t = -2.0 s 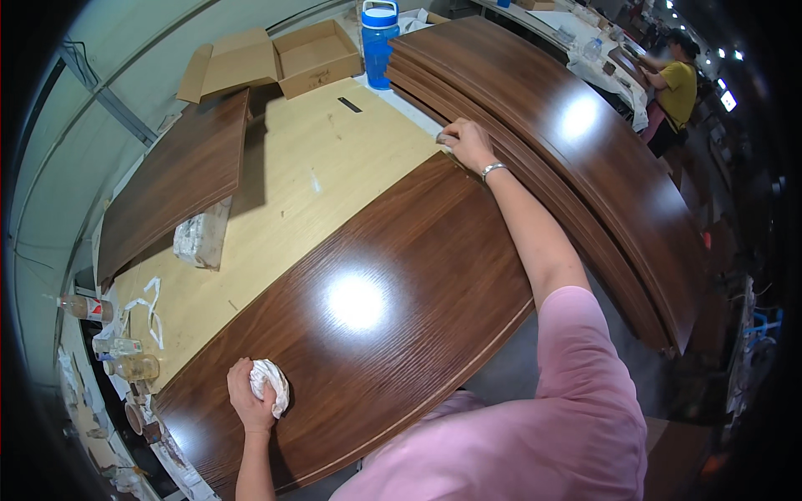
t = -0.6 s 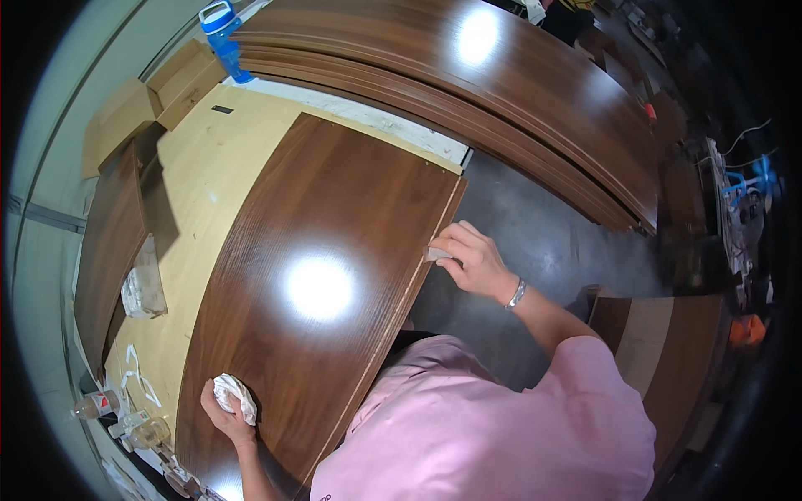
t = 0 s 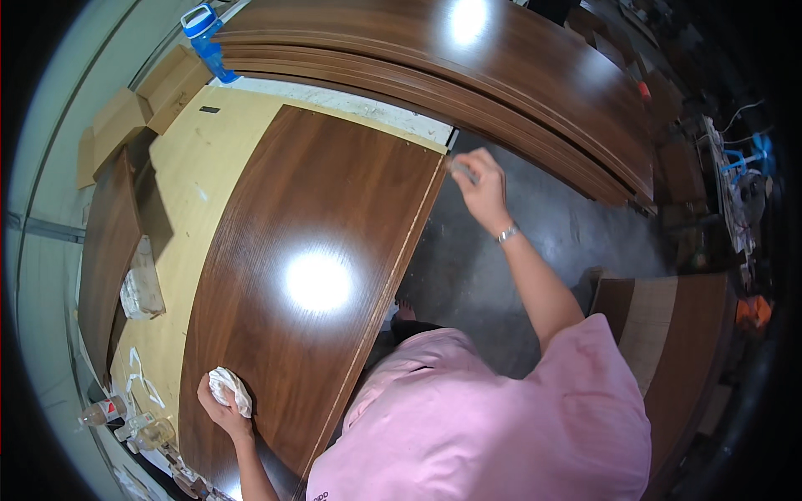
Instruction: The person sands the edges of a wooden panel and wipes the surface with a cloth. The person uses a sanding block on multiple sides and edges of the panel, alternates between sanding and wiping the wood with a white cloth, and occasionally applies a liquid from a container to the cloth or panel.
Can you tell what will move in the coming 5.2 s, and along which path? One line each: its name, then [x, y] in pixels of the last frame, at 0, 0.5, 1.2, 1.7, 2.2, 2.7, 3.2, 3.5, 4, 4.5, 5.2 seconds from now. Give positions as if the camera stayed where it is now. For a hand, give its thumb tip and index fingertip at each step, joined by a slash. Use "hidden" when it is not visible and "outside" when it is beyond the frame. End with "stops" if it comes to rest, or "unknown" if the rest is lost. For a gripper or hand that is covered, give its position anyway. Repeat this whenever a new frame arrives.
stained white cloth: [231, 391] [230, 390] [229, 391] [216, 278] [495, 282] [256, 282] [262, 293] [256, 304] stops
small narrow brown-stained pad: [461, 170] [454, 189] [442, 207] [470, 253] [530, 271] [434, 225] [421, 252] [354, 391] [292, 477] [268, 454] [241, 475]
left hand: [223, 389]/[207, 377] [221, 388]/[206, 377] [221, 388]/[206, 377] [209, 274]/[196, 266] [492, 275]/[510, 250] [242, 289]/[225, 272] [250, 303]/[227, 287] [255, 395]/[243, 384] [310, 473]/[299, 469] [278, 452]/[269, 452] [253, 474]/[246, 477]
right hand: [456, 173]/[458, 160] [446, 192]/[448, 181] [432, 206]/[435, 198] [462, 258]/[467, 243] [516, 270]/[521, 258] [425, 228]/[430, 216] [410, 256]/[413, 249] [349, 390]/[346, 381] [298, 484]/[290, 474] [377, 286]/[394, 297] [395, 268]/[404, 276]

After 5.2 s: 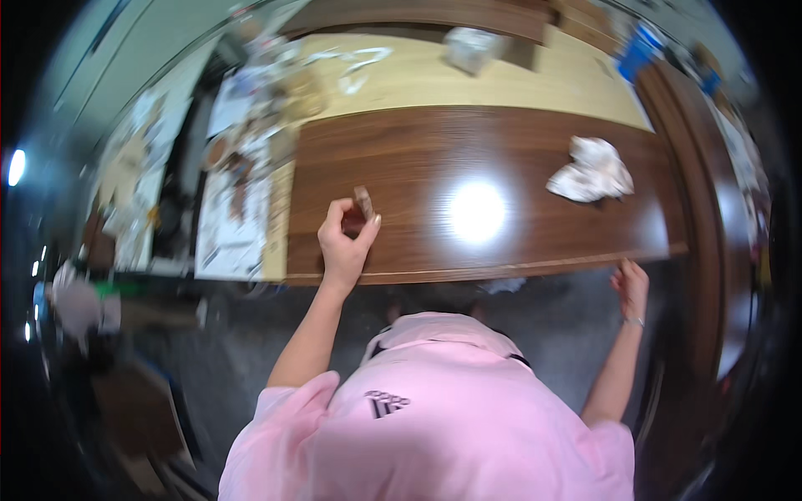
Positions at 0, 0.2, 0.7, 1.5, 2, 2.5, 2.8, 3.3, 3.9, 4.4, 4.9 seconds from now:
stained white cloth: [591, 172] [591, 172] [591, 172] [591, 172] [591, 172] [591, 172] [591, 172] [591, 172] [591, 172] [591, 172] [561, 164]
small narrow brown-stained pad: [363, 203] [254, 219] [242, 232] stops
gray rectangular sanding sponge: [281, 145] [281, 145] [281, 145] [559, 221] [528, 248] [531, 249] [608, 248] [690, 242] [551, 264] [493, 244] [364, 252]
left hand: [375, 218]/[360, 211] [265, 229]/[254, 230] [276, 172]/[265, 167] [445, 222]/[462, 189] [402, 149]/[398, 126] [423, 157]/[415, 131] [416, 157]/[412, 132] [398, 160]/[397, 135] [403, 164]/[402, 137] [509, 267]/[511, 207] [372, 283]/[357, 260]
right hand: [624, 256]/[621, 266] [628, 255]/[623, 262] [634, 257]/[630, 266] [548, 227]/[565, 199] [516, 268]/[528, 246] [537, 264]/[547, 252] [606, 254]/[624, 235] [682, 244]/[694, 239] [560, 277]/[575, 252] [517, 250]/[521, 207] [560, 165]/[568, 138]

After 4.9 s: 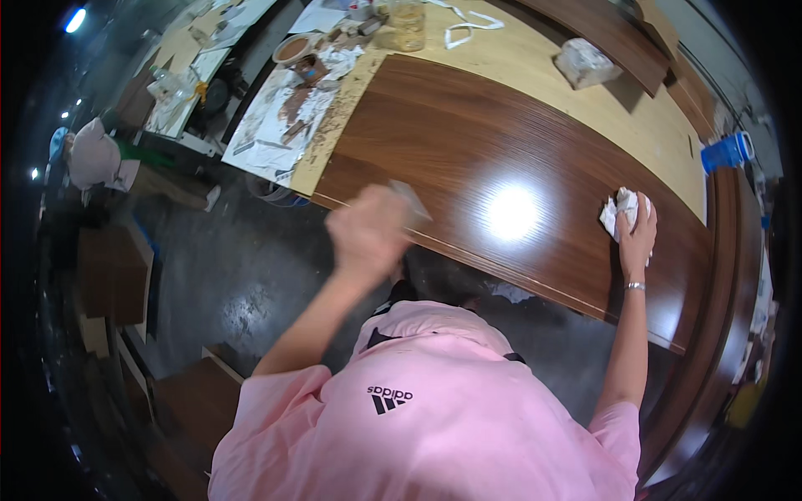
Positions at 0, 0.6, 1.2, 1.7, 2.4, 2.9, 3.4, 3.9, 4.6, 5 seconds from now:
stained white cloth: [622, 213] [585, 207] [586, 208] [586, 211] stops
small narrow brown-stained pad: [292, 132] [292, 132] [292, 132] [292, 132] [293, 126] [280, 127] [282, 108] [300, 99] [342, 115] [371, 67]
gray rectangular sanding sponge: [409, 202] [285, 155] [334, 116] stops
left hand: [405, 236]/[402, 206] [299, 165]/[283, 145] [339, 202]/[330, 173] [325, 205]/[333, 183] [303, 132]/[295, 123] [292, 129]/[286, 123] [289, 111]/[286, 106] [296, 109]/[302, 102] [344, 127]/[352, 109] [375, 76]/[381, 62]
right hand: [621, 214]/[640, 193] [582, 214]/[600, 185] [583, 215]/[600, 187] [583, 220]/[600, 191] [587, 219]/[603, 189] stops

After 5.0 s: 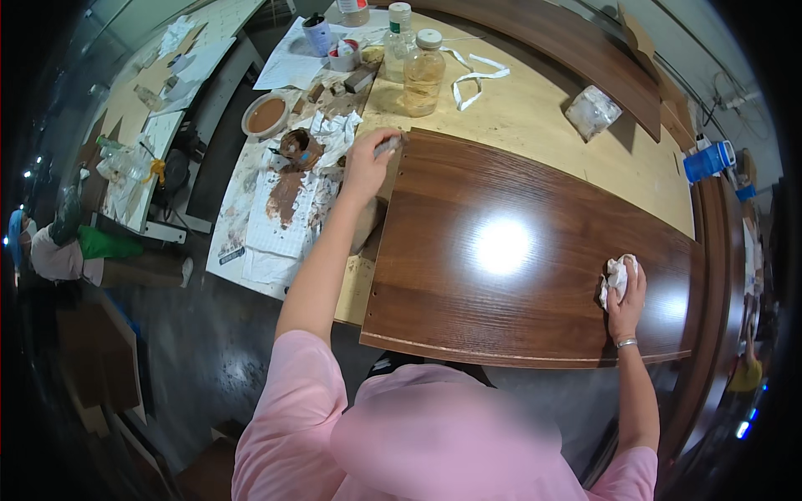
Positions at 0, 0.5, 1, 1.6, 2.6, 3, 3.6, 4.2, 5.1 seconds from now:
stained white cloth: [615, 278] [617, 278] [618, 278] [617, 277] [455, 272] [465, 301] [363, 282] [409, 199] [326, 341]
small narrow brown-stained pad: [388, 145] [362, 300] [371, 263] [361, 292] [479, 335] [554, 301] [554, 305] [549, 302] [412, 122]
gray rectangular sanding sponge: [368, 223] [368, 223] [368, 223] [368, 223] [368, 223] [368, 223] [368, 223] [373, 137] [377, 135]
left hand: [389, 152]/[395, 134] [350, 299]/[366, 283] [364, 262]/[379, 250] [358, 292]/[369, 277] [463, 307]/[462, 306] [475, 303]/[492, 261] [358, 270]/[360, 253] [410, 188]/[415, 164] [317, 335]/[315, 313]
right hand: [615, 290]/[629, 262] [616, 290]/[630, 261] [618, 287]/[632, 260] [618, 285]/[630, 257] [487, 327]/[482, 290] [553, 286]/[556, 279] [552, 295]/[559, 287] [549, 297]/[556, 287] [417, 130]/[422, 129]

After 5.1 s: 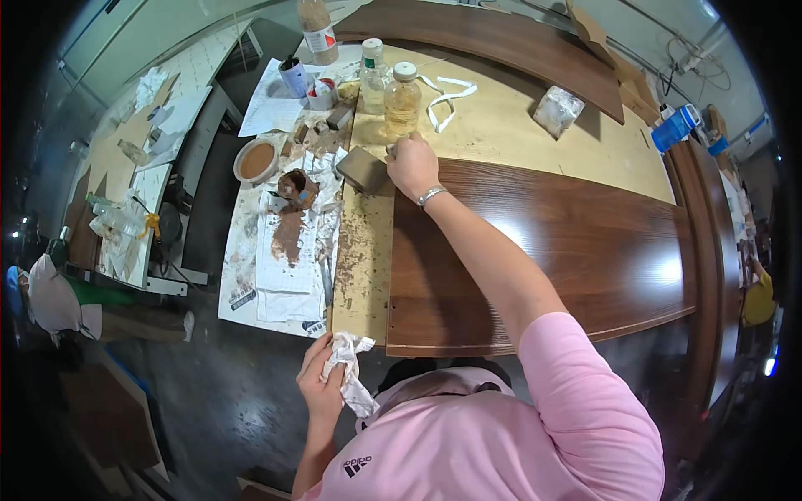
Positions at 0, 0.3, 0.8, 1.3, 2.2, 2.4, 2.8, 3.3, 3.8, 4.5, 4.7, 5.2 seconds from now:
stained white cloth: [348, 368] [328, 364] [379, 305] [558, 208] [548, 211] [546, 212] [540, 208] [531, 196] [528, 194] [536, 193] [545, 196] [495, 213]
small narrow brown-stained pad: [392, 152] [492, 155] [553, 168] [597, 175] [670, 202] [673, 218] [682, 274] [673, 322] [686, 311] [653, 328] [672, 318] [563, 346]
left hand: [339, 364]/[333, 344] [318, 359]/[311, 340] [368, 300]/[369, 276] [555, 211]/[557, 186] [544, 212]/[548, 191] [542, 211]/[545, 190] [537, 202]/[540, 183] [527, 189]/[531, 171] [525, 185]/[528, 168] [530, 188]/[534, 170] [539, 189]/[542, 172] [489, 207]/[499, 188]
right hand: [396, 158]/[401, 157] [488, 157]/[490, 161] [554, 174]/[553, 176] [598, 182]/[597, 182] [671, 201]/[671, 201] [673, 216]/[673, 212] [682, 276]/[682, 268] [671, 322]/[675, 317] [684, 311]/[688, 308] [654, 325]/[659, 321] [670, 318]/[674, 315] [559, 346]/[571, 339]

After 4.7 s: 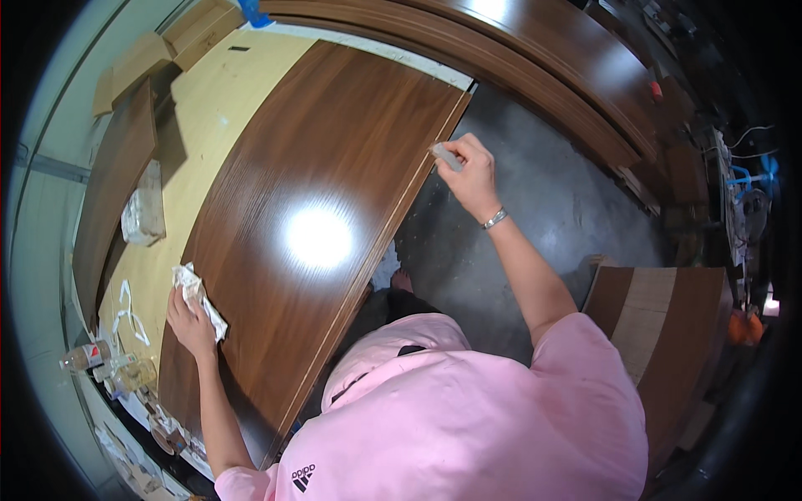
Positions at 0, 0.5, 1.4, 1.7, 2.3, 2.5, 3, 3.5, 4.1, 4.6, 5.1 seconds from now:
stained white cloth: [198, 298] [197, 365] [191, 403] stops
small narrow brown-stained pad: [446, 157] [315, 393] [239, 464] [227, 467] [234, 467] [234, 465] [199, 452] [184, 443] [183, 446] [184, 444] [193, 443]
thin metal putty blade: hidden hidden [177, 468] [180, 464] [175, 450] [176, 450] [174, 446] [178, 448] [187, 482] [192, 467] [175, 438]
left hand: [191, 301]/[179, 288] [193, 364]/[180, 350] [216, 460]/[214, 455] [190, 458]/[184, 454] [177, 443]/[176, 444] [179, 441]/[177, 441] [178, 439]/[179, 440] [182, 447]/[183, 447] [188, 468]/[188, 471] [190, 460]/[191, 459] [183, 441]/[183, 439]
right hand: [442, 162]/[443, 151] [315, 393]/[310, 387] [237, 464]/[230, 453] [224, 466]/[222, 460] [229, 465]/[227, 460] [229, 463]/[227, 458] [196, 450]/[196, 448] [180, 439]/[183, 441] [182, 442]/[184, 444] [182, 439]/[185, 443] [191, 440]/[191, 440]

